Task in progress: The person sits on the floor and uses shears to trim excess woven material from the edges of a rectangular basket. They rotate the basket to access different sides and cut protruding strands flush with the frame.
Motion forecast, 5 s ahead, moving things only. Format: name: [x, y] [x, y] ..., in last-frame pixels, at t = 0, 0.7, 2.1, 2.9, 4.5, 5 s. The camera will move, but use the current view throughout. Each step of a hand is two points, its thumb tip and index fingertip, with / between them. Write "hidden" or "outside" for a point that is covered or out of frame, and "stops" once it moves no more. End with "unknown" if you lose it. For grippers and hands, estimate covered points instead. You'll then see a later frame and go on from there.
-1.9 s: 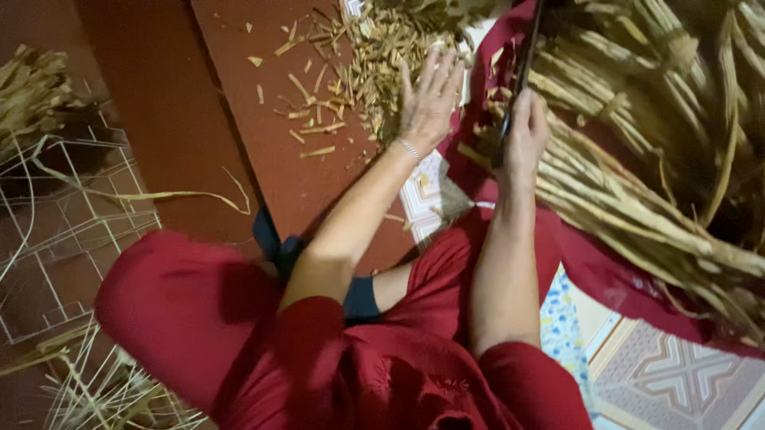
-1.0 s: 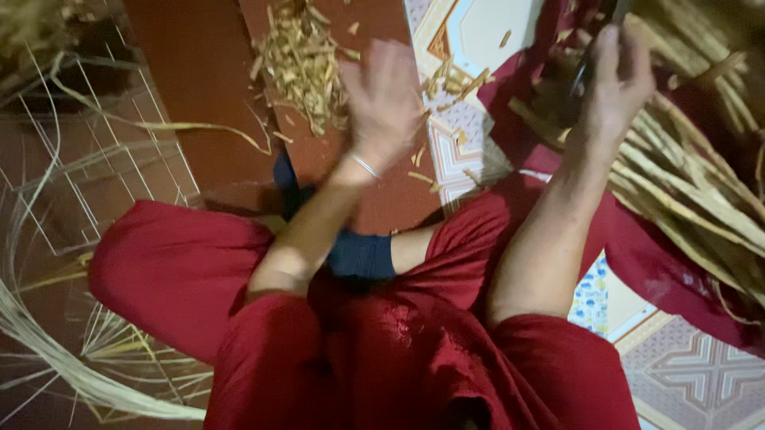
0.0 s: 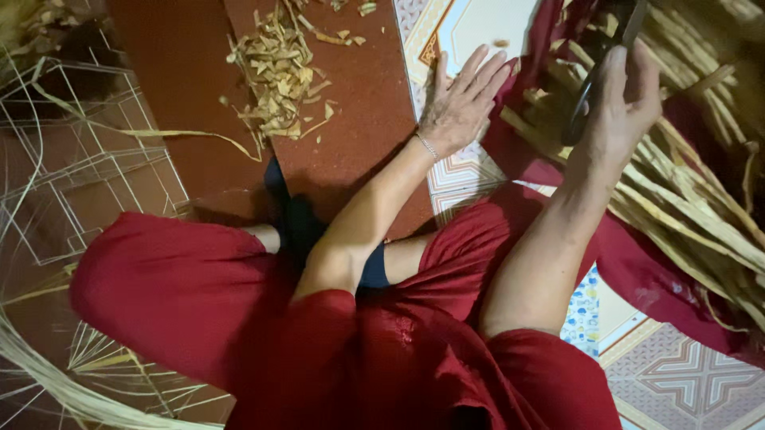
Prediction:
large black-handled shears: [616, 54] [618, 46] [603, 32] [585, 40] [577, 41] [580, 33]
pile of straw clippings: [277, 74] [277, 74] [277, 74] [277, 74] [256, 30] [266, 73]
left hand: [490, 105]/[506, 64] [438, 74]/[445, 45] outside outside outside [408, 91]/[404, 50]
right hand: [619, 55]/[624, 37] [608, 40]/[630, 25] [589, 55]/[613, 39] [575, 60]/[596, 44] [571, 60]/[592, 38] [573, 49]/[590, 33]

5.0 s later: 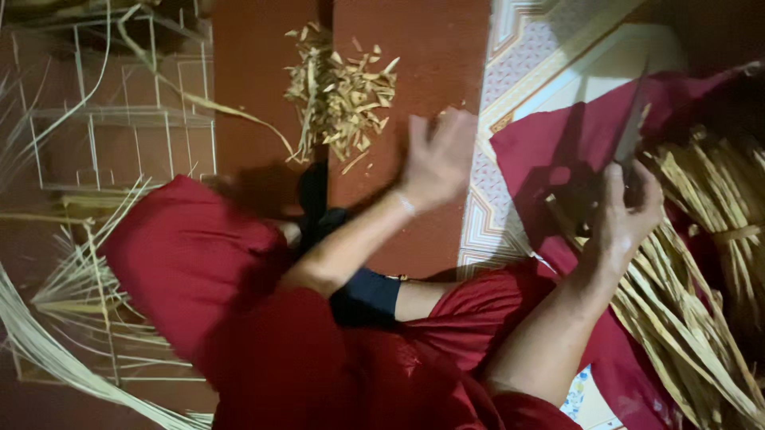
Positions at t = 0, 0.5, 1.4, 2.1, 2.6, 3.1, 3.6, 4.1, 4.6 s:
large black-handled shears: [622, 161] [620, 172] [610, 167] [574, 162] [565, 160] [569, 164] [600, 149] [596, 152] [619, 142]
pile of straw clippings: [341, 98] [306, 86] [278, 97] [283, 91] stops
left hand: [460, 155]/[468, 121] [362, 113]/[350, 79] [358, 44]/[332, 16] outside outside outside [317, 129]/[320, 128] [328, 127]/[325, 117] [320, 88]/[307, 68]
right hand: [614, 172]/[628, 163] [614, 182]/[627, 174] [604, 177]/[623, 165] [569, 178]/[584, 166] [564, 176]/[573, 163] [568, 176]/[579, 164] [597, 158]/[605, 148] [597, 163]/[606, 147] [618, 152]/[628, 140]

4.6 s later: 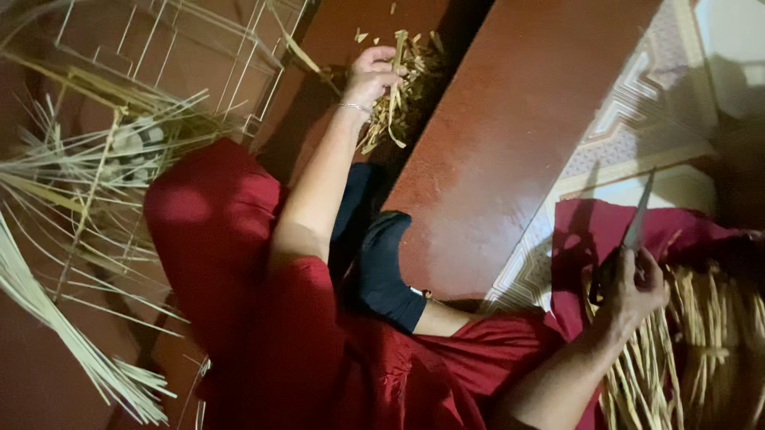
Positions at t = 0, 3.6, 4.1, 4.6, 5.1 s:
large black-handled shears: [629, 245] [698, 264] [651, 270] [683, 351] [684, 339]
right hand: [627, 252]/[635, 246] [679, 273]/[700, 271] [647, 297]/[666, 272] [638, 380]/[688, 358] [641, 361]/[711, 356]

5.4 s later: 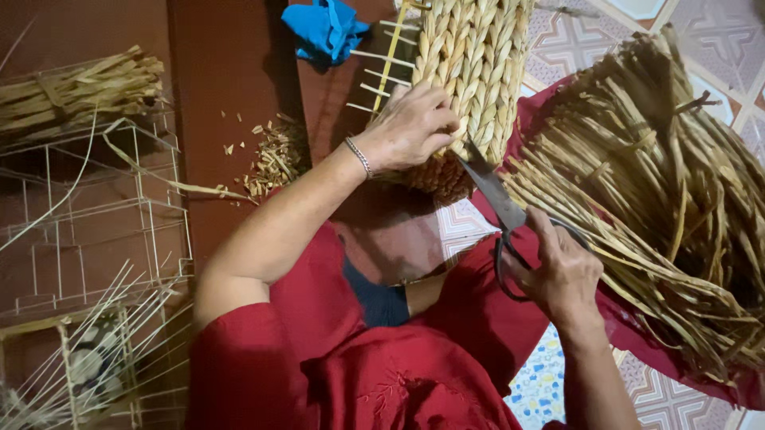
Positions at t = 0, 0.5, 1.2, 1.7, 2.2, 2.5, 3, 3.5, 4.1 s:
large black-handled shears: [509, 214] [503, 207] [500, 204] [557, 242] [524, 236] [519, 230] [517, 230] [502, 232] [521, 234]
rectangular woven basket: [466, 90] [470, 93] [458, 109] [458, 109] [458, 109] [458, 109] [458, 109] [458, 109] [463, 103]
left hand: [452, 139]/[449, 130] [446, 135]/[441, 131] [442, 121]/[438, 119] [463, 199]/[463, 199] [459, 186]/[460, 191] [460, 186]/[461, 193] [457, 185]/[459, 193] [454, 200]/[452, 208] [437, 139]/[435, 134]
right hand: [505, 250]/[529, 209] [506, 241]/[524, 199] [533, 228]/[525, 194] [565, 271]/[552, 244] [544, 255]/[519, 246] [537, 250]/[513, 245] [533, 253]/[518, 248] [511, 259]/[510, 258] [501, 275]/[533, 226]

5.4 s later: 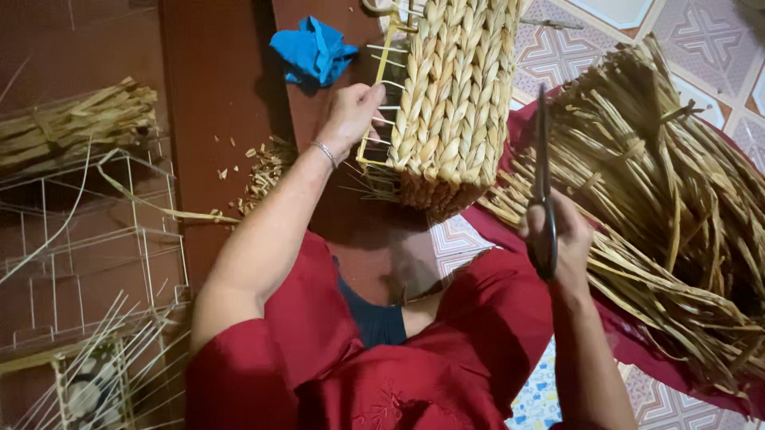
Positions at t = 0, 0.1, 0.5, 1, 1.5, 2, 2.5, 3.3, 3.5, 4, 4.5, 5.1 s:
large black-handled shears: [543, 189] [544, 177] [467, 211] [548, 195] [601, 124] [553, 60] [528, 206] [487, 206] [472, 197] [435, 174] [462, 182] [447, 228]
rectangular woven basket: [449, 102] [452, 102] [437, 106] [415, 131] [405, 114] [392, 106] [346, 138] [374, 143] [371, 144] [368, 141] [364, 153] [364, 153]
left hand: [381, 87]/[383, 101] [384, 88]/[388, 102] [356, 86]/[356, 96] [315, 103]/[317, 99] [295, 73]/[266, 6] [263, 167]/[253, 171] [213, 101]/[188, 83] [406, 142]/[404, 140] [394, 118]/[389, 120] [391, 113]/[390, 112] [334, 107]/[340, 103] [352, 184]/[350, 191]
right hand: [529, 208]/[535, 187] [534, 189]/[536, 172] [459, 224]/[473, 196] [530, 207]/[545, 188] [581, 131]/[594, 115] [552, 54]/[556, 40] [524, 224]/[523, 197] [488, 244]/[505, 200] [474, 227]/[480, 187] [442, 211]/[448, 158] [464, 223]/[472, 174] [468, 247]/[457, 233]

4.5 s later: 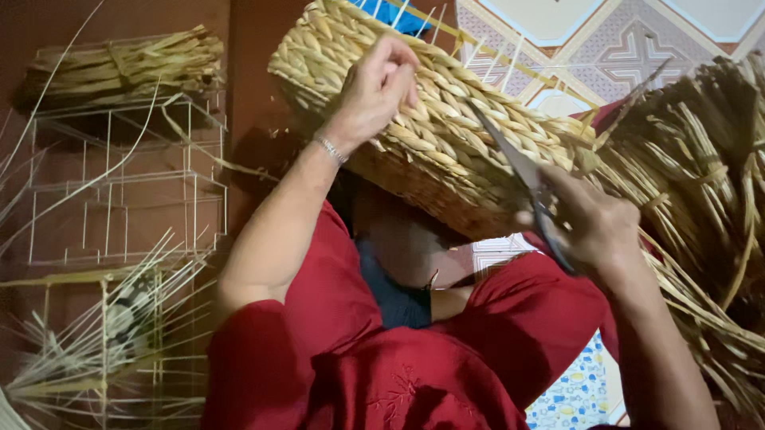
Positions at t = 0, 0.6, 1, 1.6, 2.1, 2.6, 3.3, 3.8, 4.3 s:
large black-handled shears: [530, 177] [496, 222] [471, 214] [466, 201] [456, 200] [514, 245] [554, 214] [528, 190] [547, 200]
rectangular woven basket: [428, 119] [428, 119] [428, 119] [428, 119] [428, 119] [428, 119] [409, 117] [417, 118] [425, 117]
left hand: [408, 72]/[413, 70] [404, 158]/[400, 165] [395, 161]/[394, 171] [395, 163]/[395, 172] [394, 165]/[394, 174] [385, 237]/[386, 230] [489, 130]/[483, 129] [488, 126]/[487, 121] [479, 95]/[477, 98]
right hand: [521, 220]/[542, 170] [517, 246]/[505, 229] [482, 229]/[490, 242] [474, 220]/[484, 231] [464, 214]/[476, 227] [520, 284]/[521, 234] [542, 264]/[576, 210] [532, 234]/[543, 181] [543, 240]/[566, 193]

